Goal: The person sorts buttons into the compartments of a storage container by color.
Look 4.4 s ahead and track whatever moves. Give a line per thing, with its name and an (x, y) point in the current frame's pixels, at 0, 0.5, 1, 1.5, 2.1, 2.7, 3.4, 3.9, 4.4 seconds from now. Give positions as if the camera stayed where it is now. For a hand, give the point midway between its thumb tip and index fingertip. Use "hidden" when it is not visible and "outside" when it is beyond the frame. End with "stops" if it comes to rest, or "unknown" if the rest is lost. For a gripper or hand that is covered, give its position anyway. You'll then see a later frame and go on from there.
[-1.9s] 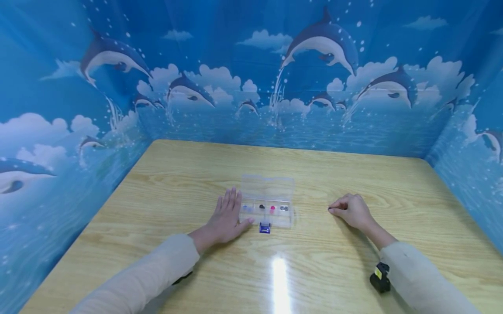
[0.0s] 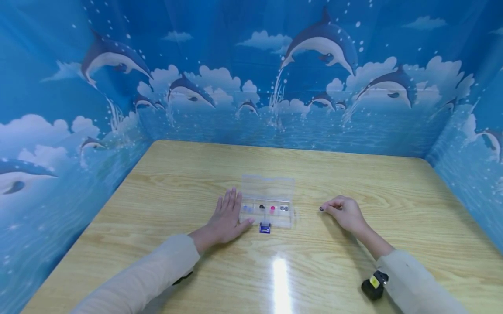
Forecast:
dark navy button: (321, 209) (313, 209) (305, 209) (297, 210) (290, 212) (287, 214) (285, 216) stops
right hand: (323, 208) (315, 208) (307, 208) (298, 209) (291, 211) (289, 213) stops

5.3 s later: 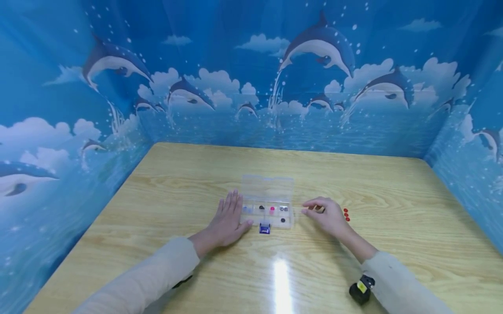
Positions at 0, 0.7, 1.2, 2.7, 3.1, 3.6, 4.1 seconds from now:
right hand: (303, 209) (316, 206) (324, 205) (334, 202) stops

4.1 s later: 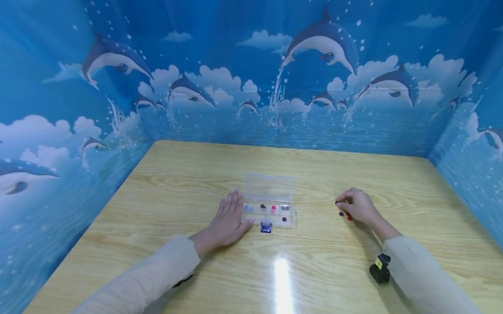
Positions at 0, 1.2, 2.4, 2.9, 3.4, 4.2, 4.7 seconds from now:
dark navy button: (336, 202) (337, 203) (331, 202) (327, 201) (323, 200) (316, 196) (313, 198)
right hand: (337, 203) (338, 204) (333, 201) (329, 199) (324, 199) (318, 196) (315, 197)

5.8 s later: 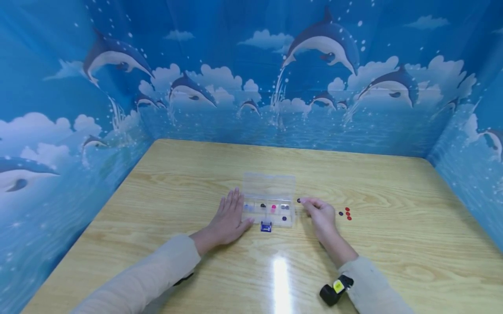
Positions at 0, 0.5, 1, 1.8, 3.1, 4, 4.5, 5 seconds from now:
dark navy button: (299, 201) (293, 204) (288, 209) (284, 217) stops
right hand: (300, 201) (295, 205) (292, 211) (288, 217) (301, 206) (317, 207) (331, 207) (340, 208)

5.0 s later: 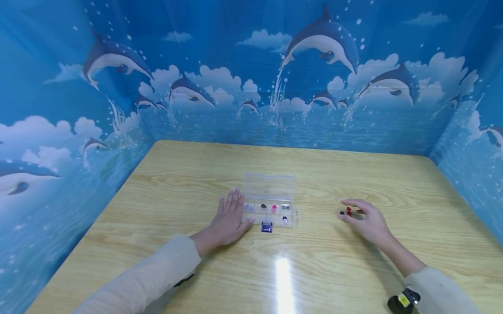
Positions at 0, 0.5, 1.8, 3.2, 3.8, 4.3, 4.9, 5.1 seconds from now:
dark navy button: (342, 213) (342, 213) (343, 213) (342, 213) (341, 211) (340, 206) (334, 206) (330, 207)

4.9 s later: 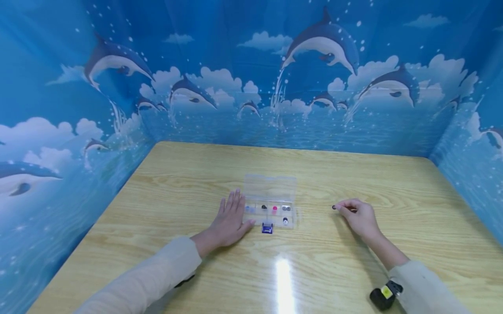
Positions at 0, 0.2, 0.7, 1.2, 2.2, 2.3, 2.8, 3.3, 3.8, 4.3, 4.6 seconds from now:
dark navy button: (334, 207) (330, 208) (321, 207) (315, 208) (294, 214) (292, 215) (288, 218) stops
right hand: (337, 206) (333, 207) (324, 207) (317, 207) (297, 214) (296, 214) (291, 217) (290, 216) (301, 208) (309, 207) (314, 206)

